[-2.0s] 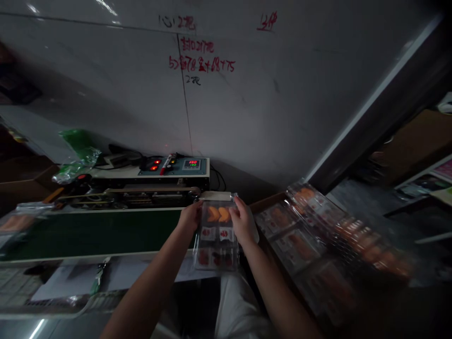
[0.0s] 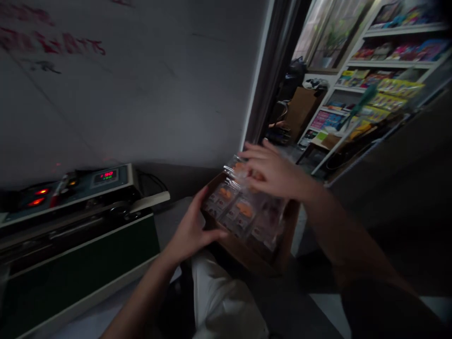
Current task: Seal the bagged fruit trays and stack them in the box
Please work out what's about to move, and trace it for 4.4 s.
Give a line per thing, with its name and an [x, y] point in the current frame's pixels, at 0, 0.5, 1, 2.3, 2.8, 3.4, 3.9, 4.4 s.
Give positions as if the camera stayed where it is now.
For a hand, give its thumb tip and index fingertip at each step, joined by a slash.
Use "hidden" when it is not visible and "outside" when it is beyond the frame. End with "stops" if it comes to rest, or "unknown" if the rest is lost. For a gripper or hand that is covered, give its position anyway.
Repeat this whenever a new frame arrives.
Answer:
bagged fruit tray: [260, 196] [159, 245] [160, 242] [134, 257] [81, 266] stops
bagged fruit tray: hidden hidden hidden hidden [272, 191] [265, 185] [169, 244] [168, 244]
left hand: [220, 233]/[207, 195] [147, 221]/[147, 216] unknown
right hand: [245, 177]/[251, 179] [176, 208]/[181, 189] [175, 211]/[176, 200] [151, 218]/[152, 207] [254, 189]/[252, 184] [260, 173]/[264, 174] [177, 203]/[181, 184] [175, 213]/[174, 200]

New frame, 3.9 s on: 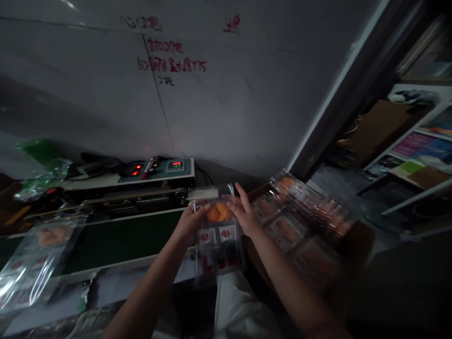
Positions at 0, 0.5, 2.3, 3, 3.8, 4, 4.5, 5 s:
bagged fruit tray: [217, 235] [211, 235] [133, 220] hidden hidden hidden hidden hidden
bagged fruit tray: hidden hidden [350, 216] [302, 220] hidden [242, 246] [209, 232] [207, 232]
left hand: [212, 206]/[209, 202] [194, 204]/[191, 206] unknown
right hand: [231, 200]/[235, 183] [223, 209]/[222, 196] [363, 219]/[359, 222] [308, 192]/[306, 196] [257, 163]/[252, 155] [229, 211]/[234, 191] [222, 211]/[222, 197] [221, 212]/[222, 197]

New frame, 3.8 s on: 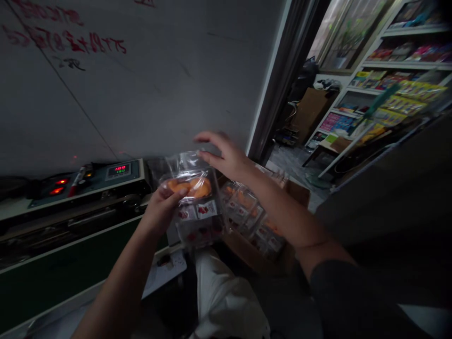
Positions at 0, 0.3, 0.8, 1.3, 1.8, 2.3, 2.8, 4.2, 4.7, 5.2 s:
bagged fruit tray: hidden [148, 249] [140, 241] [140, 242] [141, 240] [125, 244] [93, 265] [103, 259] [44, 274] [44, 274]
left hand: [189, 191]/[188, 183] [166, 220]/[168, 218] [149, 214]/[151, 216] [150, 213]/[151, 215] [147, 212]/[145, 213] [134, 215]/[132, 217] [110, 227]/[107, 228] [121, 222]/[113, 230] unknown
right hand: [199, 157]/[195, 149] [185, 210]/[190, 188] [182, 211]/[180, 196] [181, 213]/[181, 197] [180, 209]/[181, 196] [168, 210]/[168, 198] [148, 219]/[148, 206] [159, 214]/[160, 202] [203, 201]/[207, 196] [253, 185]/[254, 188]

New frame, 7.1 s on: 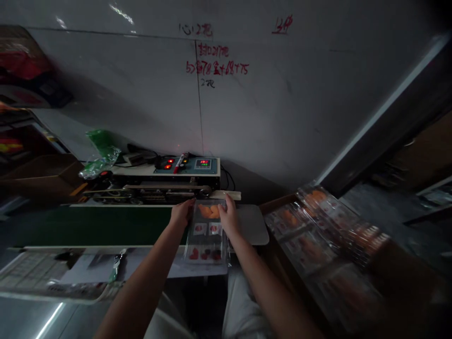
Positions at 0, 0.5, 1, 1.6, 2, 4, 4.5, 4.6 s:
bagged fruit tray: [206, 232] [219, 223] [219, 223] [219, 223] [219, 223] hidden hidden hidden
bagged fruit tray: hidden [392, 243] [436, 239] hidden [259, 243] [199, 241] stops
bagged fruit tray: hidden hidden hidden hidden hidden [378, 243] outside hidden
right hand: [220, 204]/[223, 193] [334, 226]/[342, 223] [420, 241]/[409, 239] [281, 195]/[283, 186] [243, 212]/[242, 199] [370, 237]/[374, 239] [326, 198]/[332, 205] [316, 187]/[316, 182]

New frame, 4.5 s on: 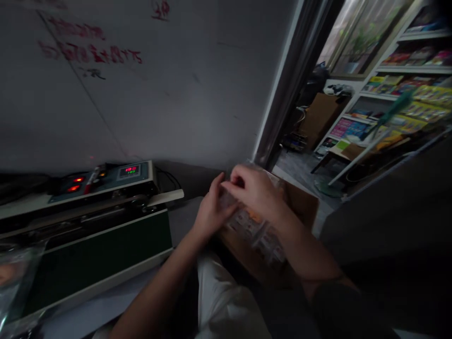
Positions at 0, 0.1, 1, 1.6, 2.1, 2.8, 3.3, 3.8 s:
bagged fruit tray: [237, 200] [198, 201] [136, 240] [128, 243] [92, 244] stops
bagged fruit tray: hidden hidden hidden hidden hidden [293, 179] [160, 216] [154, 240]
left hand: [238, 208]/[225, 181] [217, 201]/[209, 187] [152, 212]/[150, 215] [140, 214]/[137, 219] unknown
right hand: [227, 177]/[233, 182] [217, 171]/[220, 167] [187, 210]/[184, 199] [177, 210]/[175, 200] [176, 210]/[174, 199] [290, 188]/[296, 180] [186, 214]/[188, 189] [185, 203]/[187, 191]

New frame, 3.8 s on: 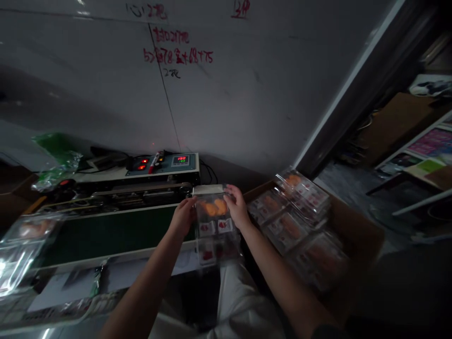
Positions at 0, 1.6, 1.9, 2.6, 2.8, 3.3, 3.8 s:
bagged fruit tray: [215, 227] [172, 212] stops
bagged fruit tray: [304, 193] [303, 191] [296, 189] [295, 205] [295, 213] [230, 285] [160, 264]
right hand: [225, 197]/[227, 186] [295, 189]/[298, 181] [302, 183]/[308, 180] unknown

